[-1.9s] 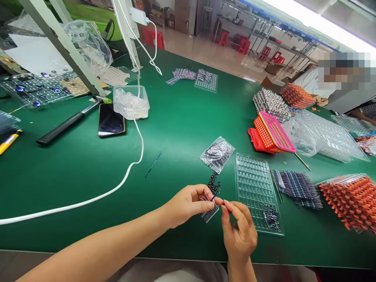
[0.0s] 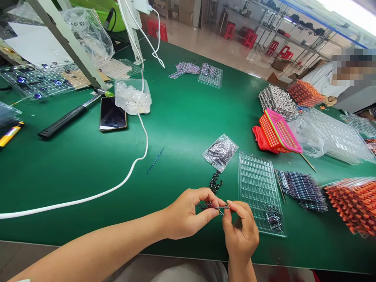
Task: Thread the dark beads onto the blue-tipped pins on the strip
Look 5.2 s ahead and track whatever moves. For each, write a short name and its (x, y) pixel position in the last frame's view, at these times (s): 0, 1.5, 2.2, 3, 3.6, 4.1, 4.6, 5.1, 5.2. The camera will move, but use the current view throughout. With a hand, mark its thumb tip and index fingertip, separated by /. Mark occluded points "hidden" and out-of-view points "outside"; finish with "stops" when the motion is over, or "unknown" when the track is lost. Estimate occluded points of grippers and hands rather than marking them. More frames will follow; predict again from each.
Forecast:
left hand: (218, 212)/(217, 211) (216, 218)/(223, 219) (217, 221)/(222, 222) (221, 214)/(219, 214) (225, 214)/(217, 211) (223, 213)/(216, 210) (221, 211)/(217, 209) (221, 217)/(220, 218) (221, 218)/(221, 219)
right hand: (227, 209)/(228, 205) (229, 209)/(229, 208) (230, 211)/(232, 210) (229, 209)/(231, 206) (232, 209)/(231, 208) (235, 210)/(234, 209) (228, 209)/(227, 205) stops

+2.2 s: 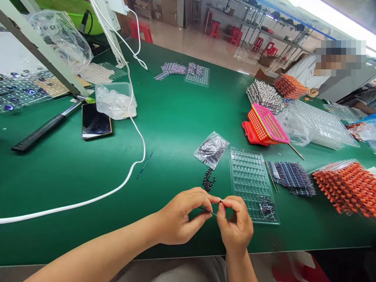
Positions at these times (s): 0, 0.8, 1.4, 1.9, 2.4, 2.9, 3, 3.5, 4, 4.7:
left hand: (209, 217)/(213, 217) (212, 209)/(210, 209) (215, 209)/(208, 207) (213, 208)/(207, 206) (211, 206)/(208, 205) (212, 212)/(212, 213) (212, 213)/(212, 214) (213, 215)/(213, 216) (213, 214)/(212, 215) (215, 205)/(211, 203)

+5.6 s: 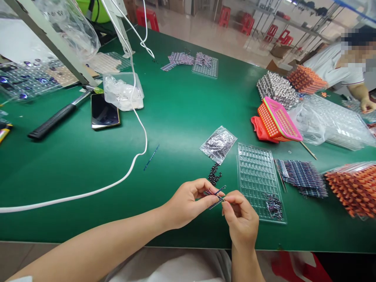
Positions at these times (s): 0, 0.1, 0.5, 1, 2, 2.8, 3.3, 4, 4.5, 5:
strip of blue-tipped pins: (215, 199) (215, 199) (214, 199) (215, 201) (213, 201) (214, 200) (214, 200) (214, 199) (209, 206) (209, 206)

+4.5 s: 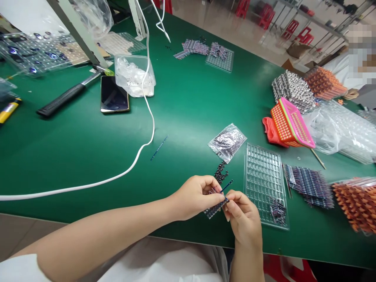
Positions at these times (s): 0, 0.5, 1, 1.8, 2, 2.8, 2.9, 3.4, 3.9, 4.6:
left hand: (226, 199)/(221, 196) (224, 199)/(219, 196) (225, 199)/(220, 195) (225, 201)/(220, 196) (225, 200)/(221, 196) (226, 199)/(220, 196) (226, 199)/(221, 196) (227, 203)/(222, 202) (226, 202)/(221, 204) (225, 203)/(220, 206)

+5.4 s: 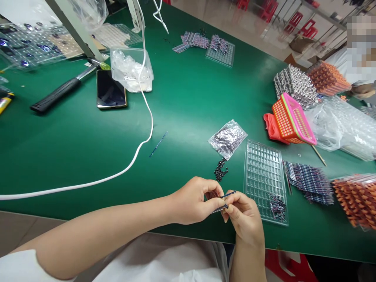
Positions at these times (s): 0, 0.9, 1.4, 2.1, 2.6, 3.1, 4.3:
strip of blue-tipped pins: (219, 206) (217, 204) (215, 204) (219, 196) (224, 198) (222, 196) (220, 194)
small dark bead: (227, 207) (226, 203) (226, 197) (228, 197) (229, 199) hidden hidden
left hand: (227, 202)/(222, 207) (227, 199)/(222, 202) (227, 195)/(220, 193) (226, 197)/(226, 195) (226, 199)/(223, 205) (227, 195)/(222, 199) (227, 192)/(221, 195)
right hand: (228, 206)/(226, 206) (228, 202)/(225, 203) (230, 199)/(226, 196) (229, 200)/(228, 194) (232, 199)/(228, 196) (274, 213)/(269, 208) (292, 218)/(288, 217)

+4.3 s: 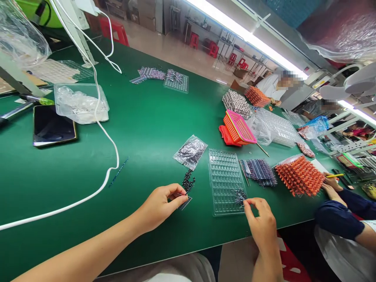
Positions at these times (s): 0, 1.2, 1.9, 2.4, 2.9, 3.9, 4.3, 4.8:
strip of blue-tipped pins: (184, 201) (177, 187) (177, 190) (181, 203) (186, 202) (185, 204) stops
small dark bead: hidden hidden (187, 197) (191, 196) (196, 195) stops
left hand: (189, 197)/(186, 202) (180, 182)/(177, 186) (182, 185)/(178, 188) (190, 198)/(183, 199) (190, 204)/(187, 206) (189, 206)/(187, 207) stops
right hand: (247, 202)/(246, 203) (190, 199)/(185, 198) (190, 197)/(188, 200) (195, 200)/(191, 197) (198, 200)/(197, 197) (197, 201)/(196, 201) stops

